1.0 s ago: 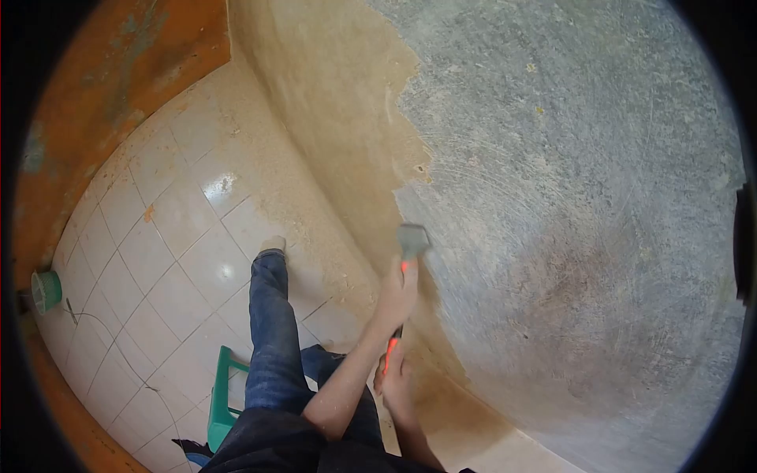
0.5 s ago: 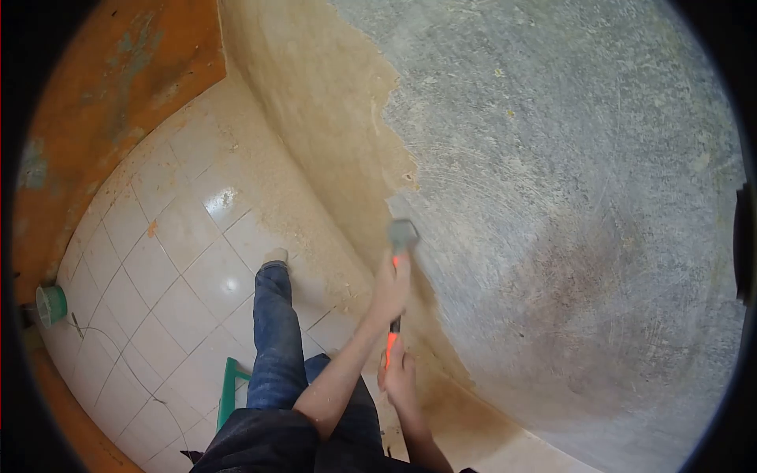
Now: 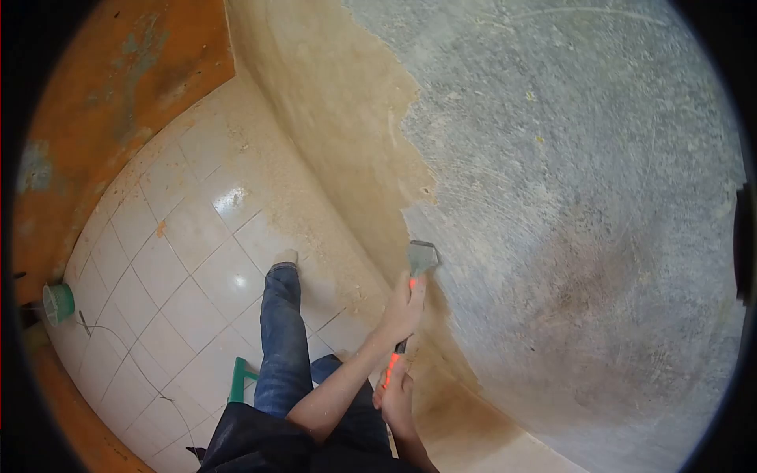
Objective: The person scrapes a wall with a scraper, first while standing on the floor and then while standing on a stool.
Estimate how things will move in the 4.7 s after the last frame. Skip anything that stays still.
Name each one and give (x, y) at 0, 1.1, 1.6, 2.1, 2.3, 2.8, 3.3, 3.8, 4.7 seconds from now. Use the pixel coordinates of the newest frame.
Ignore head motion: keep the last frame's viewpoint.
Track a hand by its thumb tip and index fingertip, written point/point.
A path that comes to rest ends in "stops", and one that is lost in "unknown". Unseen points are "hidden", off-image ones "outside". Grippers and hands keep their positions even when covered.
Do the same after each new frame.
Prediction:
scraper with orange and black handle: (407, 317) (397, 302) (403, 305) (399, 299) (394, 286) (398, 293) (399, 290) (397, 290) (455, 386)
left hand: (418, 270)/(416, 277) (406, 257)/(405, 263) (415, 255)/(415, 261) (409, 251)/(408, 256) (405, 248)/(406, 256) (411, 250)/(412, 250) (409, 246)/(411, 250) (404, 238)/(405, 253) (468, 359)/(471, 355)
right hand: (403, 355)/(384, 386) (394, 346)/(375, 373) (402, 344)/(383, 372) (394, 342)/(376, 372) (396, 332)/(378, 362) (397, 340)/(377, 369) (397, 339)/(378, 369) (397, 336)/(377, 364) (449, 414)/(433, 419)

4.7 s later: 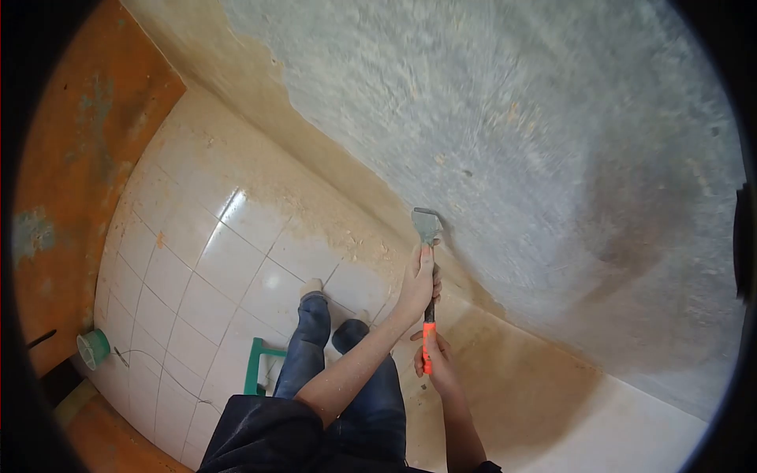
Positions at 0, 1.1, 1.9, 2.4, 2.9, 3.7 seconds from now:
scraper with orange and black handle: (428, 291) (419, 267) (425, 281) (416, 277) (419, 277) (413, 282)
left hand: (429, 247)/(440, 245) (414, 232)/(423, 246) (421, 235)/(429, 252) (413, 233)/(420, 251) stops
right hand: (432, 332)/(416, 344) (435, 310)/(428, 334) (431, 327)/(421, 351) (422, 324)/(409, 347) (426, 324)/(413, 349) (412, 322)/(403, 348)

